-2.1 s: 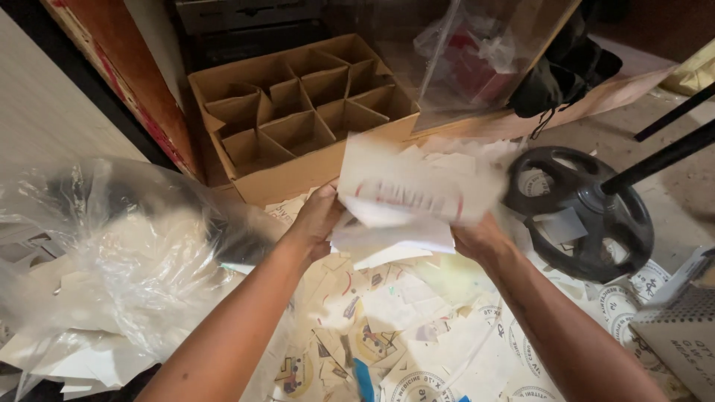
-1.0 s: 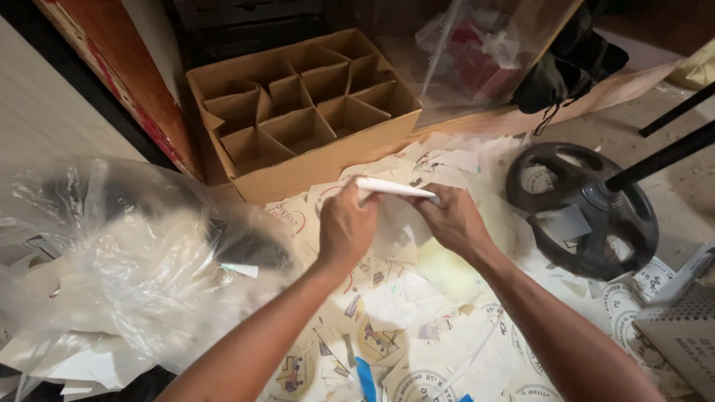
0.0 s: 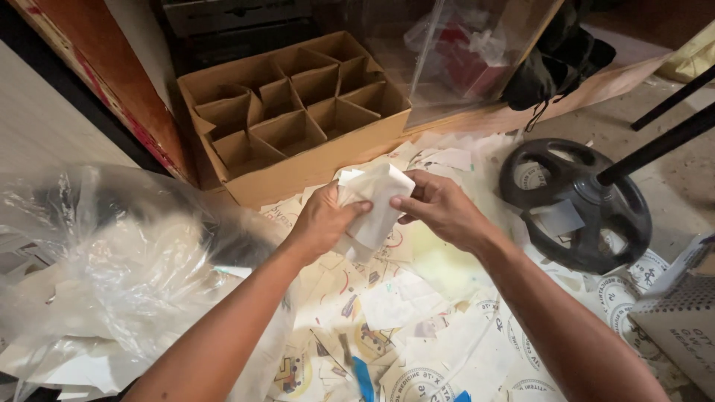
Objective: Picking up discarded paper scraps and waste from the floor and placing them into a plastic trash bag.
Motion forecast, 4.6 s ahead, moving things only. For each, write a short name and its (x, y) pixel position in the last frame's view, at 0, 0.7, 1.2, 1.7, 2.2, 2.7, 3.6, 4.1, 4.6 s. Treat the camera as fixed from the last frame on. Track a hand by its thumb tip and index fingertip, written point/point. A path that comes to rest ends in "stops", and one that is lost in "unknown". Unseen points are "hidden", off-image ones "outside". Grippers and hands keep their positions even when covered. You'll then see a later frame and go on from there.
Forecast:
white printed paper sheets: (373, 205) (364, 204) (380, 200) (384, 187) (389, 193) (376, 202) (404, 162) (283, 200) (88, 339)
left hand: (371, 204)/(370, 196) (352, 214)/(363, 201) (368, 209)/(375, 196) (382, 195)/(374, 181) (381, 197)/(378, 204) (375, 178)/(392, 186) (403, 152)/(387, 149) (257, 192)/(252, 188) (105, 358)/(86, 340)
right hand: (394, 200)/(388, 181) (399, 215)/(389, 192) (403, 211)/(382, 180) (400, 196)/(393, 183) (408, 191)/(402, 171) (392, 198)/(382, 175) (439, 124)/(412, 142) (305, 178)/(304, 189) (357, 178)/(360, 228)

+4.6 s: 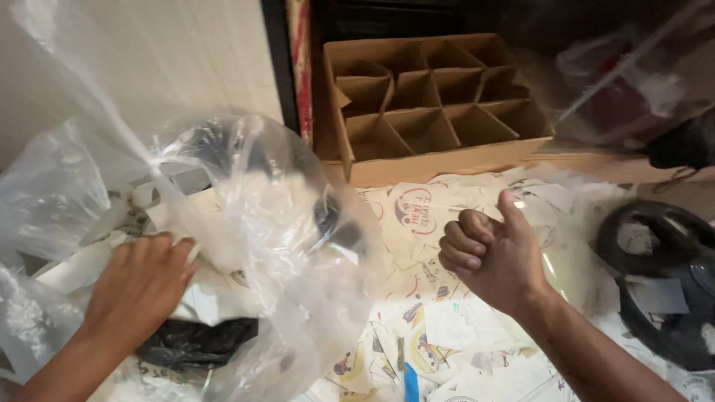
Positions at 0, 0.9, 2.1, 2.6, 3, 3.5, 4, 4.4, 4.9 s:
blue ribbon strip: (411, 382) (411, 382) (411, 382) outside (483, 314) (576, 233) (574, 236) (482, 181) (507, 166)
thin white paper strip: hidden hidden outside (459, 360) (492, 297) (548, 190) (576, 196) (513, 238) outside
left hand: (195, 275)/(183, 252) (648, 250)/(665, 207) (448, 205)/(429, 210) (454, 228)/(439, 228) (492, 273)/(478, 245) (594, 241)/(584, 197) (604, 220)/(581, 216) (501, 107)/(494, 124) (565, 74)/(527, 103)
right hand: (506, 188)/(493, 244) (622, 191)/(562, 168) (514, 302)/(517, 299) outside (476, 288)/(467, 279) (580, 201)/(562, 175) (602, 212)/(612, 188) (583, 225)/(582, 236) (519, 234)/(504, 230)

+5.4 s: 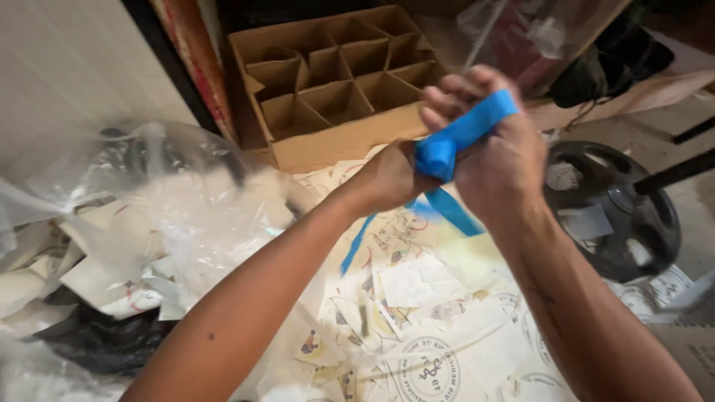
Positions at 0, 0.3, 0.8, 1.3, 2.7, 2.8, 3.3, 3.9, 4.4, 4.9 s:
blue ribbon strip: (445, 154) (327, 128) (64, 315) (205, 261) (163, 223) stops
bunch of paper sheets with red and purple logos: (346, 176) (346, 176) (346, 176) (346, 176) (346, 176) (346, 176) (346, 176) (346, 176) (352, 163) (391, 164)
clear plastic trash bag: (140, 262) (140, 262) (140, 262) (166, 277) (160, 237) stops
left hand: (449, 190)/(437, 156) (303, 95)/(323, 128) (29, 296)/(18, 286) (202, 273)/(214, 241) (358, 194)/(353, 193) (345, 197)/(340, 197) (314, 194)/(316, 197) (317, 190)/(318, 193) (317, 188)/(319, 193) (323, 182)/(323, 183)
right hand: (497, 83)/(478, 78) (394, 142)/(385, 122) (95, 311)/(72, 268) (284, 225)/(273, 218) (421, 215)/(437, 213) (419, 222)/(430, 219) (352, 195)/(338, 179) (330, 209)/(319, 192) (326, 205)/(318, 185) (362, 189)/(365, 180)

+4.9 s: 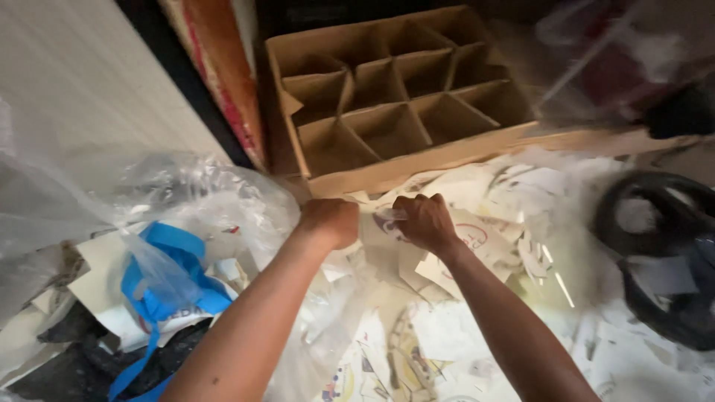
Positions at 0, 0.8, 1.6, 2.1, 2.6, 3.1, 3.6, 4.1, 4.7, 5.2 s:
bunch of paper sheets with red and purple logos: (441, 237) (538, 239) (625, 233) (683, 256) outside (611, 258) (573, 208) (526, 189) (452, 232) (459, 229)
left hand: (350, 220)/(350, 218) (430, 235)/(399, 160) (498, 208)/(480, 194) (554, 233)/(534, 209) (572, 180)/(514, 178) (510, 154)/(531, 145) (505, 173)/(473, 174) (489, 182)/(468, 174) (403, 240)/(365, 225) (439, 230)/(434, 228)
right hand: (393, 226)/(397, 215) (552, 237)/(545, 215) (628, 220)/(626, 209) (695, 236)/(698, 180) (668, 226)/(659, 209) (555, 259)/(606, 228) (532, 254)/(555, 204) (514, 211)/(515, 197) (455, 239)/(454, 242) (444, 244)/(443, 233)

